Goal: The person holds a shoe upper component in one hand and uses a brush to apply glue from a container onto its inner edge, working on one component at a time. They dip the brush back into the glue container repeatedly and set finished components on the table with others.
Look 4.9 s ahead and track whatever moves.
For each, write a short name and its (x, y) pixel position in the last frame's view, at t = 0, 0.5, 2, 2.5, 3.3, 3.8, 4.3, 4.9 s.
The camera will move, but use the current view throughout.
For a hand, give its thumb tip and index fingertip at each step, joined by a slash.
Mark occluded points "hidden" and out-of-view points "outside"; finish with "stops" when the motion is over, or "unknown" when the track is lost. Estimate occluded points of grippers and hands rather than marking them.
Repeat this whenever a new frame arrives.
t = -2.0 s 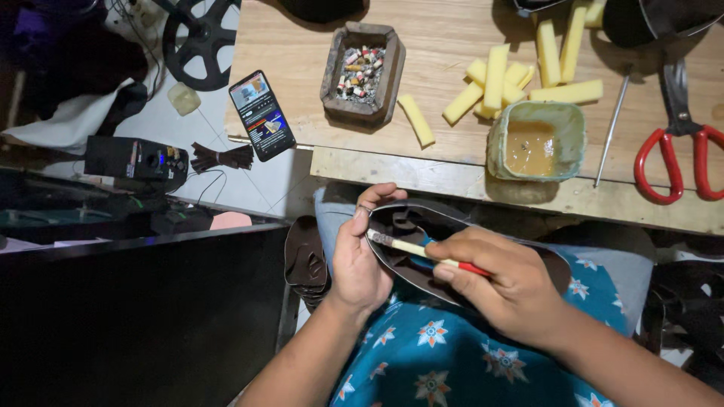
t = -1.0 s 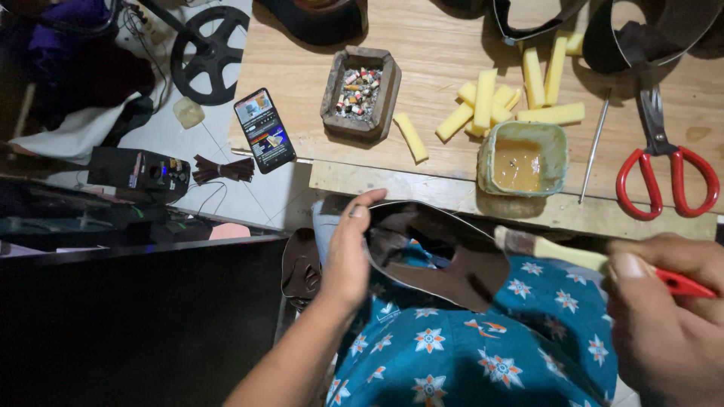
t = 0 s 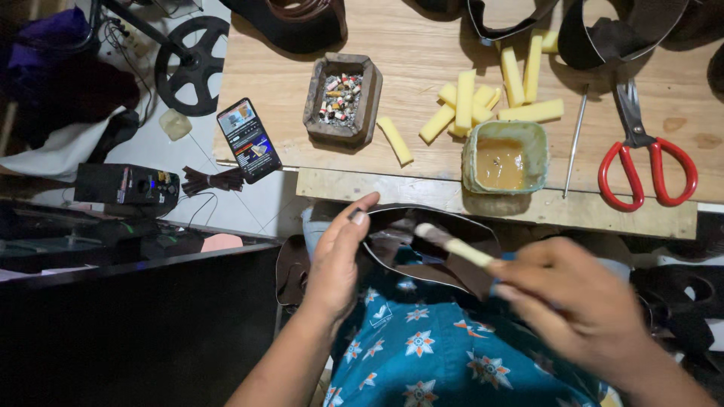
glue brush with cream and red handle: (473, 254) (507, 266) (658, 288) (643, 278) (680, 279) (646, 265) (639, 250) (531, 177)
black and brown shoe upper: (430, 249) (416, 253) outside outside outside stops
black and brown shoe upper: hidden hidden outside outside outside outside outside (433, 274)
left hand: (360, 218)/(379, 199) (341, 212)/(363, 200) outside outside (326, 30)/(319, 15) (348, 43)/(338, 26) (318, 10)/(308, 5) (421, 196)/(448, 194)
right hand: (503, 294)/(493, 265) (545, 325)/(523, 293) (660, 288)/(648, 264) (642, 280)/(635, 254) (631, 291)/(638, 261) (618, 277)/(624, 254) (604, 258)/(582, 252) (500, 195)/(482, 178)

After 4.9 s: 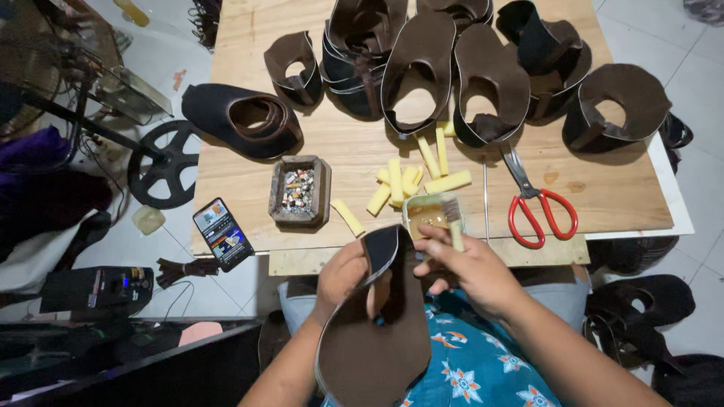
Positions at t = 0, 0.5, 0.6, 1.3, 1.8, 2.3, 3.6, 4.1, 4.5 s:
glue brush with cream and red handle: (456, 230) (489, 228) (492, 229) (424, 240) (439, 220) (412, 226) (446, 212) (485, 248) (359, 284)
black and brown shoe upper: (376, 322) (360, 300) (374, 299) (340, 291) (345, 290) (315, 297) (334, 291) (335, 285) (329, 288)
left hand: (369, 259)/(390, 254) (242, 249)/(239, 238) (198, 265)/(197, 251) (384, 281)/(390, 271) (394, 350)/(374, 335) (317, 254)/(309, 222) (295, 284)/(306, 264) (293, 272)/(308, 252) (309, 273)/(323, 253)
right hand: (434, 248)/(422, 234) (451, 250)/(446, 252) (451, 250)/(447, 255) (399, 268)/(399, 278) (405, 243)/(404, 248) (377, 246)/(368, 237) (442, 220)/(444, 211) (491, 240)/(482, 235) (369, 301)/(359, 286)

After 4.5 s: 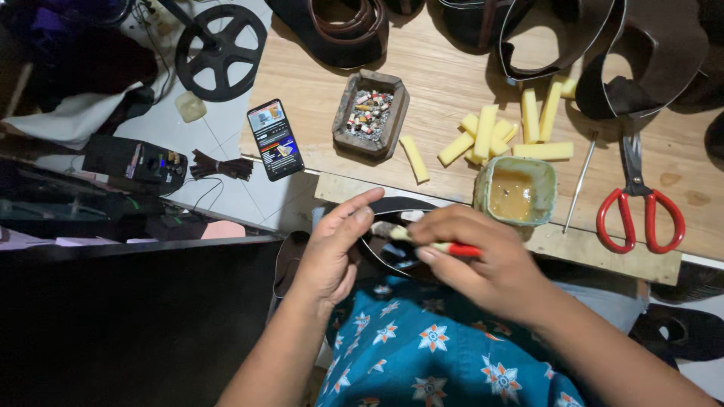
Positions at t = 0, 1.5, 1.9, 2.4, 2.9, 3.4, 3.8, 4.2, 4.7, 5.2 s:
glue brush with cream and red handle: (424, 240) (524, 195) (501, 231) (440, 221) (453, 255) (458, 253) (524, 196) (542, 237) (438, 263) (424, 282)
black and brown shoe upper: (396, 235) (383, 237) (403, 239) (401, 240) (403, 235) (401, 242) (385, 238) (406, 247) (405, 238) (409, 230)
left hand: (366, 211)/(382, 194) (319, 213)/(340, 199) (343, 214)/(366, 204) (349, 218)/(371, 209) (354, 241)/(370, 200) (363, 261)/(371, 201) (337, 243)/(345, 199) (334, 228)/(358, 195) (372, 255)/(383, 195) (387, 258)/(386, 195)
right hand: (430, 260)/(424, 242) (518, 199)/(526, 184) (502, 251)/(500, 238) (453, 268)/(447, 246) (457, 276)/(456, 259) (457, 271)/(457, 254) (517, 198)/(527, 187) (545, 242)/(546, 228) (443, 272)/(446, 256) (428, 299)/(420, 284)

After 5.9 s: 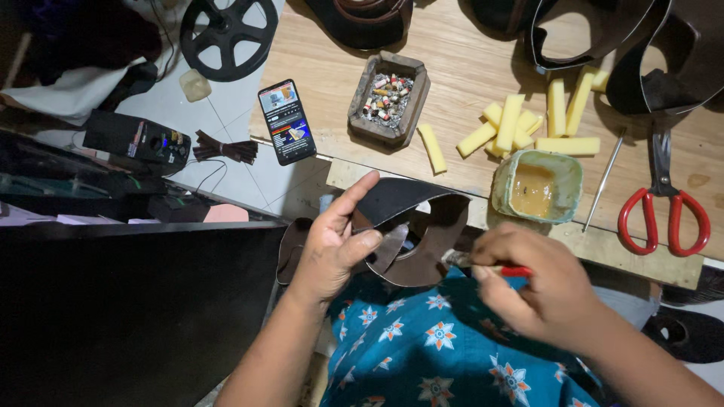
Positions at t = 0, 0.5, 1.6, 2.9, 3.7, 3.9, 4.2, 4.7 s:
glue brush with cream and red handle: (484, 267) (466, 274) (630, 178) (425, 223) (575, 180) (541, 195) (557, 189) (558, 232)
black and brown shoe upper: (413, 230) (415, 225) (411, 227) (432, 232) (406, 235) (408, 232) stops
left hand: (377, 238)/(379, 178) (393, 241)/(386, 174) (330, 198)/(358, 185) (366, 217)/(390, 194) (326, 204)/(358, 195) (335, 206)/(362, 200) stops
right hand: (476, 277)/(480, 259) (467, 287)/(466, 271) (625, 205)/(639, 190) (446, 217)/(428, 217) (583, 182)/(589, 184) (547, 197)/(552, 190) (562, 196)/(566, 189) (596, 228)/(579, 213)

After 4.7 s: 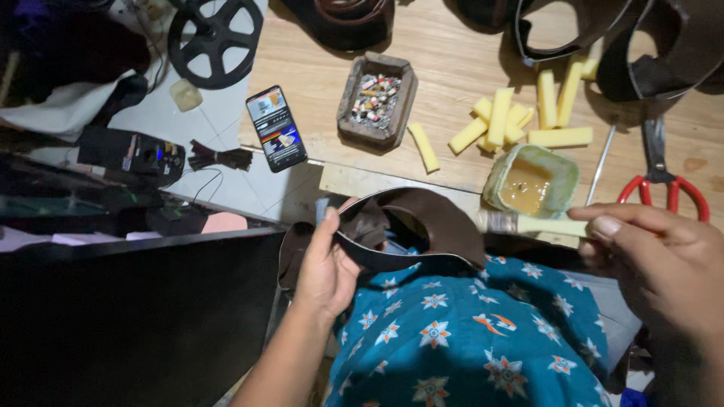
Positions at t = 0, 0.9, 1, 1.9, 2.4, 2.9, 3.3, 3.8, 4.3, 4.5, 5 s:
glue brush with cream and red handle: (554, 226) (412, 216) (404, 227) (397, 242) (429, 225) (397, 226) (408, 218) (397, 247) (397, 257) (458, 239) (553, 193)
black and brown shoe upper: (407, 230) (403, 239) (410, 234) (414, 232) (406, 227) (413, 228) (415, 237) (413, 233) (415, 238) (410, 241) (389, 237)
left hand: (330, 211)/(361, 200) (347, 223)/(382, 210) (345, 224)/(374, 204) (346, 228)/(364, 203) (333, 215)/(361, 200) (357, 232)/(370, 202) (361, 237)/(366, 201) (358, 232)/(376, 199) (367, 236)/(388, 202) (354, 229)/(377, 198) (302, 202)/(339, 186)
right hand: (592, 220)/(575, 206) (438, 228)/(426, 244) (433, 235)/(424, 248) (424, 248)/(424, 252) (443, 238)/(449, 233) (413, 229)/(413, 237) (437, 224)/(425, 240) (417, 265)/(413, 247) (428, 282)/(417, 254) (487, 268)/(482, 233) (554, 201)/(563, 190)

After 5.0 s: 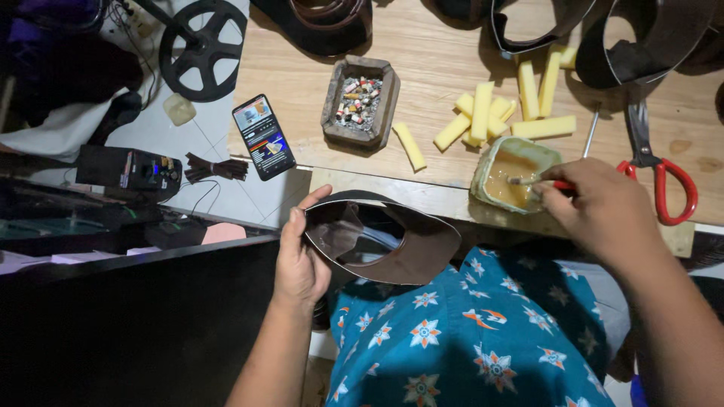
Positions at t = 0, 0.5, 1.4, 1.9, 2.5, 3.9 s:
glue brush with cream and red handle: (541, 183) (582, 215) (402, 247) (408, 269) (387, 241) (418, 214)
black and brown shoe upper: (380, 237) (401, 237) (392, 253) (386, 243) (400, 250) (401, 247)
left hand: (291, 208)/(328, 189) (297, 202)/(341, 186) (337, 226)/(371, 205) (325, 216)/(360, 199) (318, 211)/(363, 198) (341, 223)/(361, 199)
right hand: (542, 191)/(551, 180) (604, 205)/(585, 201) (408, 262)/(401, 242) (430, 265)/(413, 256) (412, 264)/(400, 241) (434, 239)/(435, 217)

